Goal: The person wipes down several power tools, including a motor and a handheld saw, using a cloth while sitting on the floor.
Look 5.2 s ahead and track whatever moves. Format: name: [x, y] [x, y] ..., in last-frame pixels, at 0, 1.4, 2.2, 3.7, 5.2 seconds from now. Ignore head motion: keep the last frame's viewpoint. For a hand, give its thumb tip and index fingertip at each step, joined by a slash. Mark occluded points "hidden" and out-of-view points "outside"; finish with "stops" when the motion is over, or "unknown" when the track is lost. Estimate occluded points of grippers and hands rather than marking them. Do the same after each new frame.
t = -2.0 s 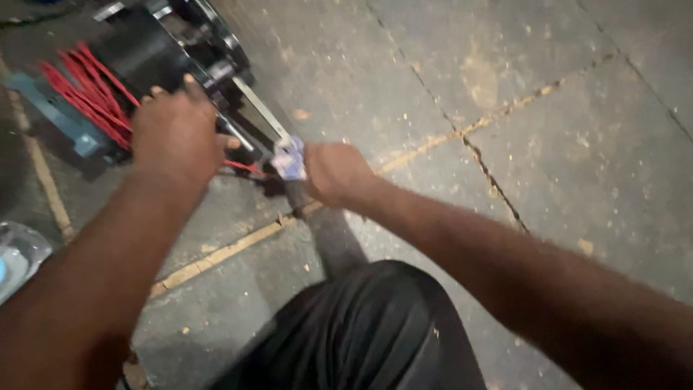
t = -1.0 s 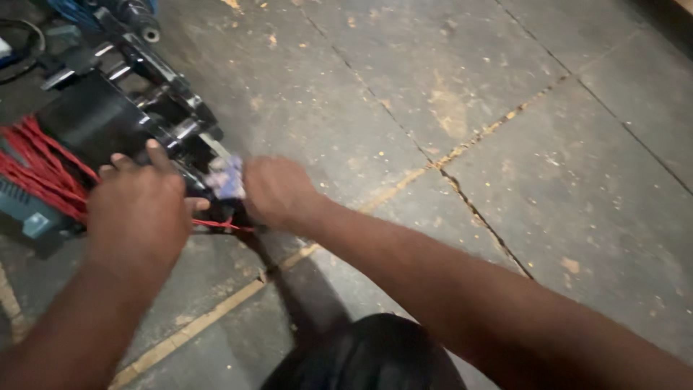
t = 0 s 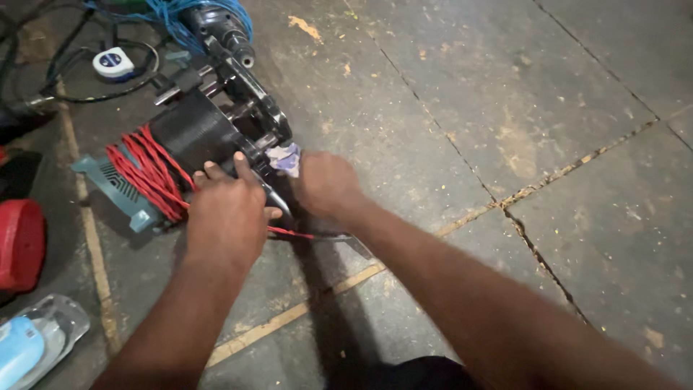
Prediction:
black router motor with red cord: [195, 139] [121, 218] [127, 223] [199, 245] [189, 226]
purple and white cloth: [285, 160] [226, 161] [192, 194] [157, 208] [162, 174]
left hand: [275, 216]/[236, 157] [197, 255]/[170, 241] [198, 271]/[175, 240] [207, 243]/[145, 178] [176, 252]/[150, 214]
right hand: [291, 184]/[303, 178] [198, 183]/[224, 171] [211, 218]/[196, 164] [174, 248]/[155, 167] [155, 217]/[202, 160]

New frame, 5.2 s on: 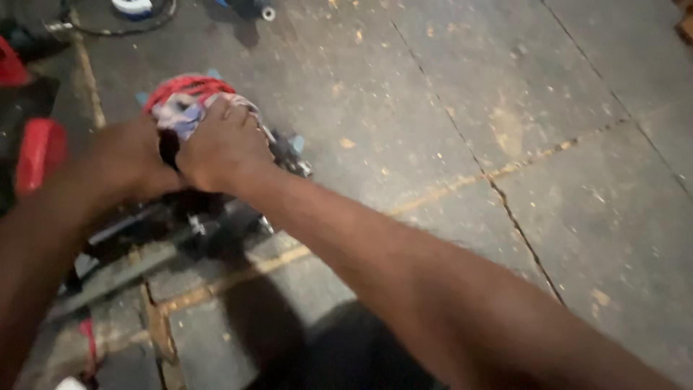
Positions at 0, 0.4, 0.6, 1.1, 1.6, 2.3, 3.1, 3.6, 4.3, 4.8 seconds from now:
black router motor with red cord: [206, 168] [211, 183] [214, 171] [205, 178] [206, 167] [204, 157] [197, 166] [205, 174] [192, 157] [193, 165]
purple and white cloth: [189, 113] [186, 100] [192, 139] [176, 92] [220, 171] [217, 173] [226, 148] [229, 153] [288, 137] [252, 160]
left hand: [194, 190]/[168, 153] [211, 203]/[204, 159] [195, 183]/[184, 131] [211, 196]/[194, 130] [196, 187]/[176, 140] [199, 188]/[166, 128] [218, 178]/[178, 133] [226, 185]/[191, 143] [218, 171]/[173, 128] [218, 181]/[185, 135]
right hand: [181, 153]/[225, 105] [176, 121]/[237, 84] [191, 178]/[225, 128] [159, 102]/[226, 69] [219, 209]/[224, 147] [226, 197]/[240, 183] [245, 152]/[248, 142] [248, 132]/[250, 127] [307, 102]/[303, 119] [242, 192]/[272, 171]

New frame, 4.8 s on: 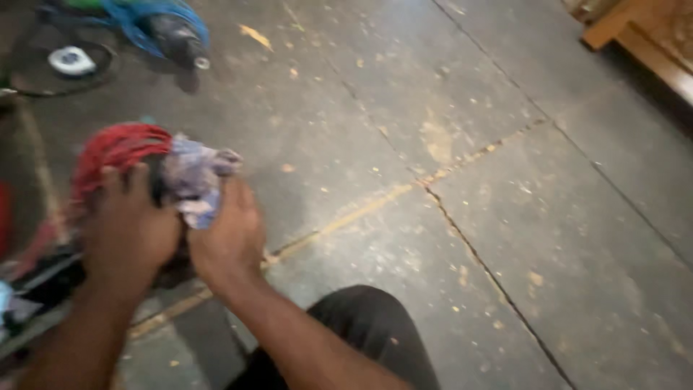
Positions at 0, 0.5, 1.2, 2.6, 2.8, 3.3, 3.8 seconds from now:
black router motor with red cord: [146, 190] [150, 194] [162, 189] [151, 187] [147, 185] [160, 182] [150, 184]
purple and white cloth: [197, 177] [229, 183] [304, 197] [192, 253] [222, 217] [208, 253] [233, 233]
left hand: [172, 202]/[137, 164] [172, 199]/[136, 168] [179, 206]/[157, 191] [164, 229]/[158, 218] [165, 229]/[161, 217] [167, 222]/[164, 210] [162, 225]/[151, 209]
right hand: [190, 207]/[217, 185] [226, 209]/[247, 194] [330, 207]/[332, 211] [203, 229]/[182, 236] [246, 178]/[232, 186] [196, 244]/[188, 251] [224, 223]/[224, 232]

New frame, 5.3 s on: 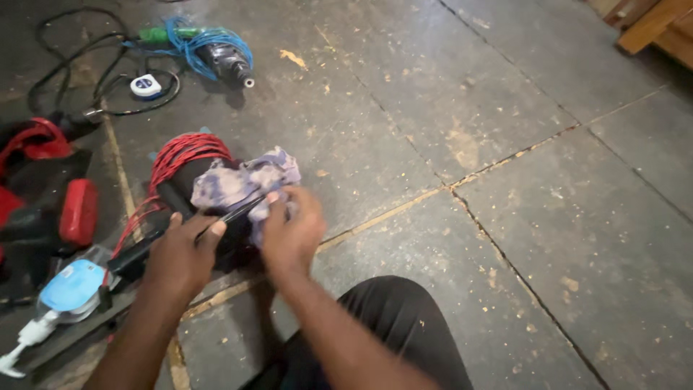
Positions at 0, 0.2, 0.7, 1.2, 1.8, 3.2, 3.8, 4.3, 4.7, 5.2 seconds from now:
purple and white cloth: [249, 184] [250, 185] [263, 184] [266, 190] [260, 183] [269, 184] [352, 162] [265, 227] [270, 209] [344, 183]
left hand: [221, 225]/[216, 219] [222, 224]/[216, 216] [228, 222]/[224, 215] [229, 225]/[222, 215] [221, 228]/[219, 215] [217, 223]/[215, 209] [211, 224]/[211, 211] [212, 235]/[211, 227] [219, 226]/[217, 212] [206, 220]/[175, 195]
right hand: [275, 194]/[284, 190] [288, 187]/[295, 190] [296, 198]/[301, 195] [288, 214]/[290, 211] [250, 208]/[262, 202] [283, 205]/[290, 200] [383, 174]/[392, 161] [211, 266]/[216, 264] [277, 208]/[282, 199] [360, 163]/[372, 154]

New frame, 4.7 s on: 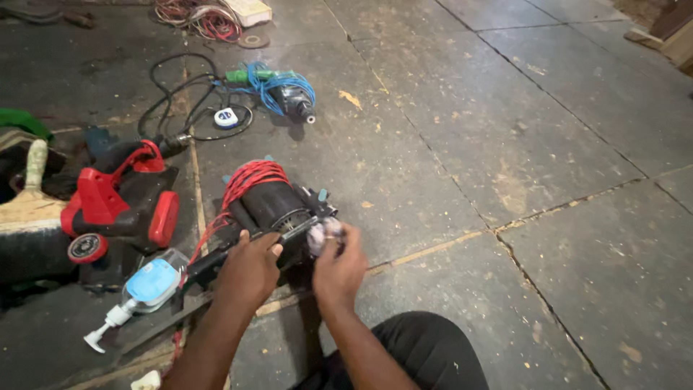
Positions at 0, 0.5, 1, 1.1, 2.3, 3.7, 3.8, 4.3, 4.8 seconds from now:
black router motor with red cord: [273, 209] [269, 202] [287, 215] [280, 210] [318, 250] [328, 284] [337, 278] [419, 237] [484, 212]
purple and white cloth: [325, 235] [393, 216] [421, 214] stops
left hand: [279, 247]/[278, 234] [270, 241]/[247, 216] [248, 247]/[232, 257] [248, 257]/[222, 247] [243, 304]/[232, 273] [233, 292]/[253, 318] [250, 272]/[265, 299] [324, 229]/[324, 252] [368, 212]/[361, 230]
right hand: [330, 235]/[336, 226] [410, 198]/[422, 190] [261, 168]/[296, 175] [246, 178]/[281, 165] [303, 177]/[339, 164] [367, 230]/[359, 214] [375, 230]/[372, 220] [501, 196]/[486, 196] [564, 165]/[539, 181]

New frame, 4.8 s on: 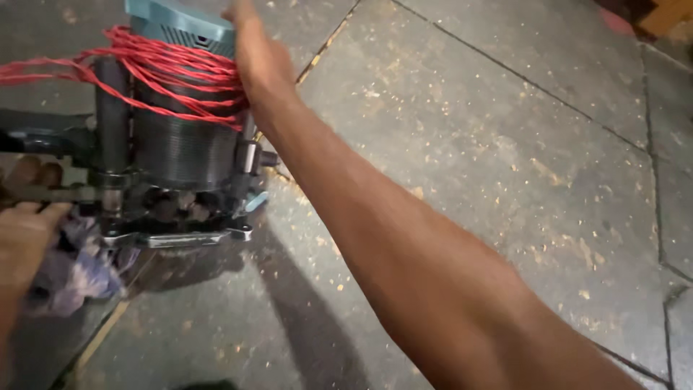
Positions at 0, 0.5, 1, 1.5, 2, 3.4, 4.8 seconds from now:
black router motor with red cord: [179, 130] [173, 97] [200, 103] [185, 121] stops
purple and white cloth: [76, 265] [76, 265] [76, 265] [76, 265] [339, 174] [10, 254] outside
red and black electric planer: outside outside outside outside outside [9, 300] outside
left hand: [38, 197]/[62, 220] [38, 167]/[52, 187] [77, 121]/[80, 133] [20, 236]/outside outside outside outside
right hand: [236, 15]/[235, 47] outside/[209, 23] [257, 39]/[251, 71] [177, 110]/[181, 85] [322, 171]/[337, 174] outside outside

